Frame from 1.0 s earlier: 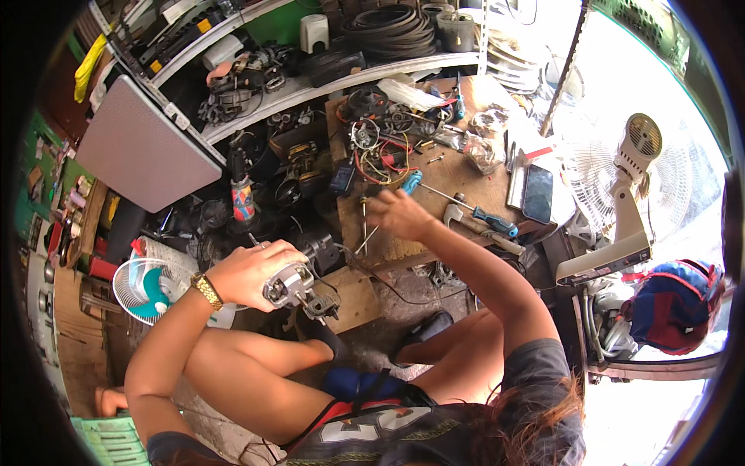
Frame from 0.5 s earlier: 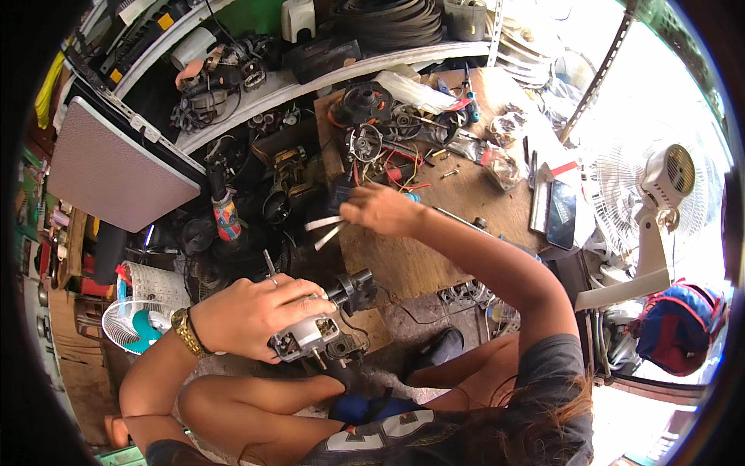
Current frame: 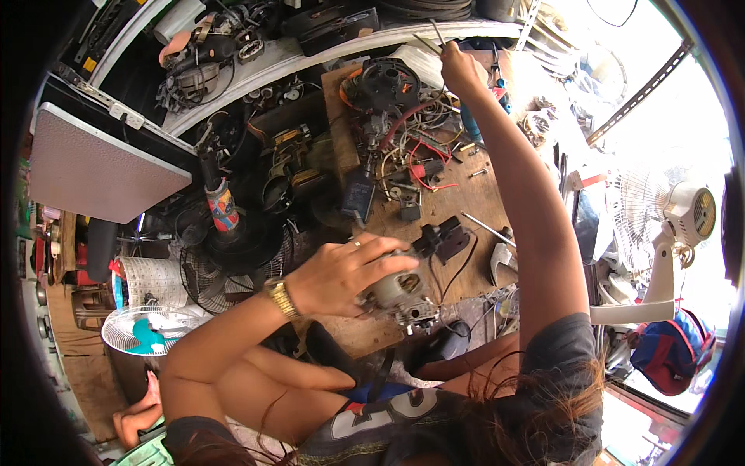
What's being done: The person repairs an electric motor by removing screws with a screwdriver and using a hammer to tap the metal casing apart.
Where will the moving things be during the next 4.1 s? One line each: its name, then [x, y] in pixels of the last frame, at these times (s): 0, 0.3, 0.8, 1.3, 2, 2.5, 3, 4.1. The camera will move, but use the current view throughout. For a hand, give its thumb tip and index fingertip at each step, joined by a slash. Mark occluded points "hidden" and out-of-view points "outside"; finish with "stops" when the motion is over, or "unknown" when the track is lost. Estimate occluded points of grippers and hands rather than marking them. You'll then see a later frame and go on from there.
electric motor with metal casing: [399, 291] [421, 262] [427, 265] [426, 262] [416, 251] [418, 251] [418, 249] [424, 239]
light blue handled screwdriver: [464, 111] [457, 119] [464, 127] stops
long screwdriver with blue and black handle: [489, 230] [489, 230] [489, 230] [489, 230] [476, 267] [468, 278] [468, 271] [470, 266]
left hand: [374, 305]/[416, 262] [407, 286]/[429, 236] [414, 276]/[441, 237] [418, 268]/[435, 227] [420, 278]/[421, 221] [421, 276]/[422, 222] [422, 274]/[423, 221] [421, 258]/[421, 212]
right hand: [448, 62]/[449, 54] [452, 72]/[456, 55] [456, 246]/[456, 237] [431, 291]/[434, 282] [499, 282]/[493, 272] [484, 291]/[479, 283] [484, 283]/[485, 278] [478, 265]/[481, 259]

